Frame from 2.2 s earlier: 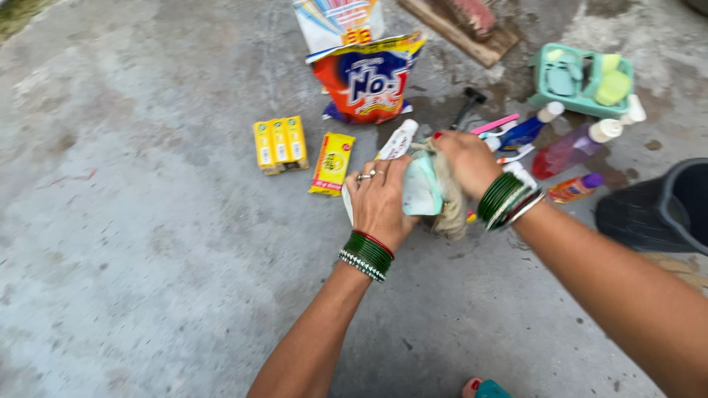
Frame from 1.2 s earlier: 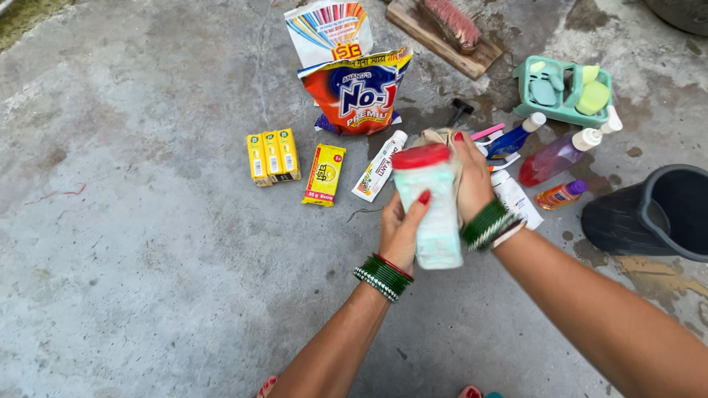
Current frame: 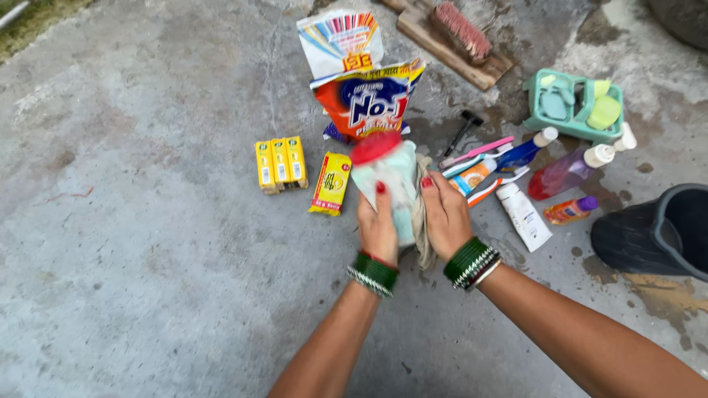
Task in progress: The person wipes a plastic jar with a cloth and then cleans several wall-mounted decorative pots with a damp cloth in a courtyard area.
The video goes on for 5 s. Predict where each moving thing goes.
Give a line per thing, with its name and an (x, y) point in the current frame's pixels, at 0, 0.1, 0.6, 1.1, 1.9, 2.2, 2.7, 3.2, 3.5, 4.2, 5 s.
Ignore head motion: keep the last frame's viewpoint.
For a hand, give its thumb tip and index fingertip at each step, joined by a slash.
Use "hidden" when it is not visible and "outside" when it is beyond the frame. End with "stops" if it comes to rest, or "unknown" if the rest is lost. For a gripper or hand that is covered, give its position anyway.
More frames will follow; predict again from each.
plastic jar with red lid: (389, 188) (389, 182) (408, 195) (397, 196) (378, 182) (411, 190) (412, 208) (410, 204) (407, 205) (423, 203) (394, 182)
beige cloth: (423, 210) (423, 221) (436, 189) (425, 164) (429, 211) (442, 223) (448, 175) (443, 179) (442, 162) (456, 237) (453, 239)
left hand: (381, 184)/(383, 168) (375, 180)/(378, 164) (387, 182)/(395, 169) (378, 189)/(384, 176) (362, 176)/(362, 160) (389, 181)/(376, 167) (398, 195)/(406, 180) (390, 193)/(402, 183) (386, 191)/(401, 181) (400, 182)/(414, 175) (410, 190)/(384, 157)
right hand: (429, 183)/(426, 174) (434, 193)/(426, 195) (445, 153)/(441, 152) (428, 170)/(425, 148) (435, 205)/(428, 189) (439, 181)/(431, 162) (442, 172)/(451, 150) (436, 178)/(442, 164) (434, 175)/(437, 159) (442, 174)/(434, 160) (455, 203)/(451, 197)

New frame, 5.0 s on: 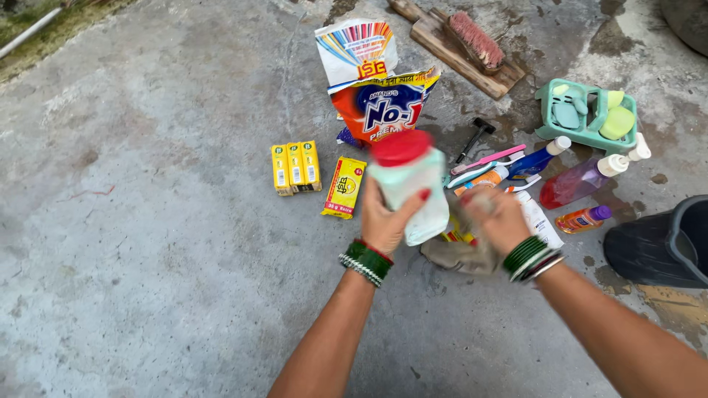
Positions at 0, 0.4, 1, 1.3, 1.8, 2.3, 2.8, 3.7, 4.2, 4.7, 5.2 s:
plastic jar with red lid: (409, 185) (442, 199) (440, 204) (427, 211) (432, 190) (426, 211) (423, 208) (399, 187) (407, 189) (412, 190) (420, 186)
beige cloth: (465, 243) (490, 153) (473, 257) (454, 180) (483, 244) (470, 233) (469, 175) (435, 200) (434, 239) (463, 197) (454, 190)
left hand: (426, 192)/(400, 160) (446, 229)/(430, 178) (443, 229)/(426, 181) (435, 232)/(418, 182) (423, 218)/(418, 166) (406, 219)/(438, 189) (436, 210)/(419, 182) (393, 186)/(391, 173) (436, 203)/(398, 178) (404, 186)/(405, 163) (400, 186)/(420, 175)
right hand: (468, 207)/(464, 201) (505, 143)/(502, 135) (483, 171)/(478, 173) (476, 212)/(456, 183) (476, 185)/(475, 190) (460, 175)/(453, 178) (492, 170)/(479, 151) (446, 198)/(443, 183) (448, 186)/(428, 190) (469, 167)/(479, 146) (447, 212)/(457, 175)

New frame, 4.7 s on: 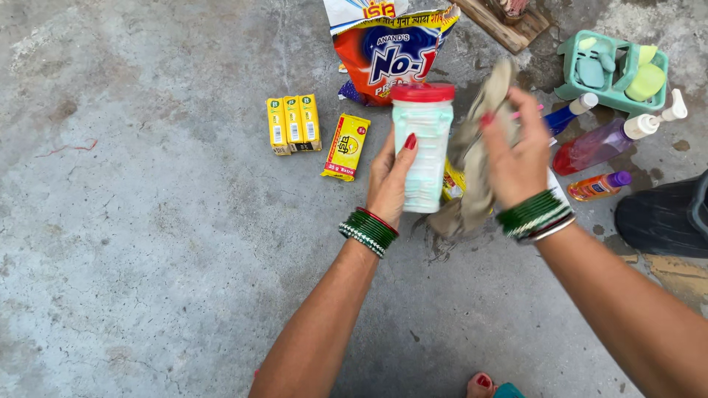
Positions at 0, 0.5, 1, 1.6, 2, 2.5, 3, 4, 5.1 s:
plastic jar with red lid: (421, 147) (430, 143) (430, 145) (439, 141) (403, 138) (407, 108) (393, 97) (474, 140) (446, 127)
beige cloth: (478, 155) (469, 145) (454, 189) (454, 187) (436, 202) (439, 176) (459, 184) (490, 157) (462, 161)
left hand: (414, 141)/(414, 117) (408, 142)/(430, 131) (411, 146)/(434, 137) (416, 145)/(412, 132) (386, 137)/(392, 118) (446, 131)/(378, 98) (398, 117)/(378, 57) (472, 142)/(472, 130) (449, 125)/(443, 117)
right hand: (488, 121)/(499, 96) (460, 170)/(473, 129) (464, 164)/(477, 125) (479, 132)/(477, 120) (435, 177)/(447, 158) (419, 153)/(446, 125) (468, 147)/(496, 120) (482, 164)/(482, 158) (458, 160)/(468, 136)

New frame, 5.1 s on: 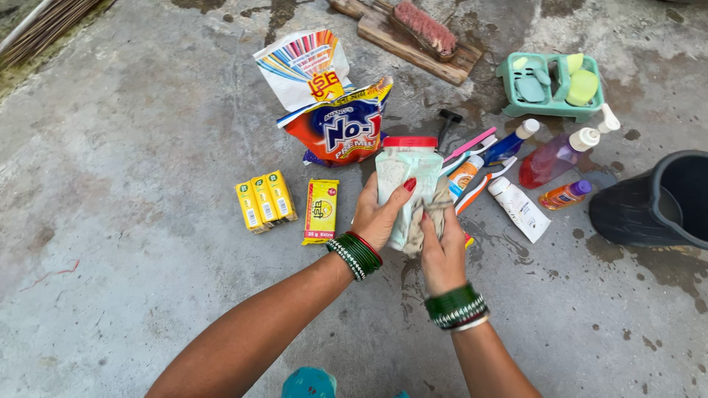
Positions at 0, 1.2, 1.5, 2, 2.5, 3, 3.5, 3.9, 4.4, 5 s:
plastic jar with red lid: (407, 186) (407, 181) (422, 186) (414, 174) (414, 179) (412, 178) (421, 173) (426, 181) (423, 191) (419, 193)
beige cloth: (429, 217) (422, 230) (449, 201) (429, 224) (450, 232) (424, 200) (432, 203) (438, 209) (454, 185) (444, 218)
left hand: (409, 187)/(403, 174) (413, 190)/(396, 165) (430, 198)/(412, 171) (427, 194)/(380, 171) (399, 168)/(414, 159) (392, 170)/(410, 168) (400, 168)/(419, 167) (408, 175)/(423, 172) (406, 179)/(422, 180) (403, 181)/(417, 174)
right hand: (425, 217)/(429, 191) (430, 218)/(429, 197) (456, 181)/(446, 171) (429, 208)/(433, 188) (456, 221)/(466, 206) (417, 227)/(426, 190) (425, 218)/(433, 200) (431, 206)/(441, 189) (448, 189)/(453, 173) (440, 214)/(443, 201)

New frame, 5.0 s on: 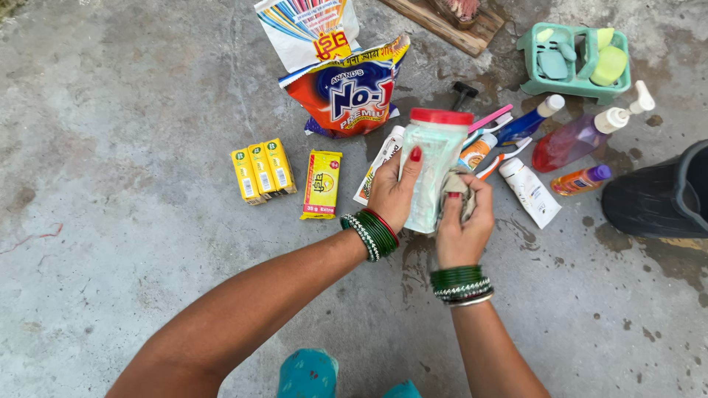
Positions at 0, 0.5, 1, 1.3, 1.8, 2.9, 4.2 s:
plastic jar with red lid: (431, 168) (445, 172) (426, 176) (423, 179) (420, 190) (436, 184) (417, 204)
beige cloth: (457, 196) (456, 231) (457, 202) (465, 192) (469, 174) (526, 146) (464, 234)
left hand: (416, 154)/(430, 148) (418, 147)/(442, 160) (416, 158)/(418, 145) (414, 160)/(422, 151) (406, 164)/(423, 164) (444, 208)/(430, 135) (409, 236)/(441, 177)
right hand: (453, 192)/(457, 177) (474, 192)/(468, 174) (452, 207)/(462, 185) (459, 188)/(473, 167) (461, 179)/(473, 162) (552, 149)/(544, 132) (473, 175)/(452, 183)

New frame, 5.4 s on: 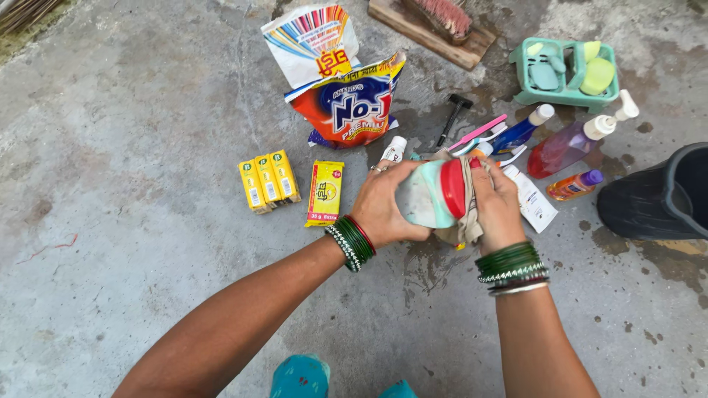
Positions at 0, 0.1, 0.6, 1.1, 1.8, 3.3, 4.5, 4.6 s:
plastic jar with red lid: (429, 193) (428, 190) (418, 159) (424, 165) (418, 157) (439, 155) (430, 145) (420, 150)
beige cloth: (469, 216) (464, 222) (438, 189) (443, 193) (426, 226) (440, 207) (436, 209) (440, 219)
left hand: (427, 227)/(427, 167) (431, 224)/(420, 168) (432, 164)/(416, 153) (440, 165)/(421, 149) (426, 148)/(415, 137) (425, 155)/(401, 129) (445, 162)/(403, 115) (433, 160)/(397, 113)
right hand: (475, 165)/(460, 161) (482, 169)/(466, 164) (433, 208)/(453, 166) (454, 170)/(462, 147) (437, 207)/(446, 181) (446, 188)/(459, 165) (415, 223)/(456, 186) (432, 221)/(468, 188)

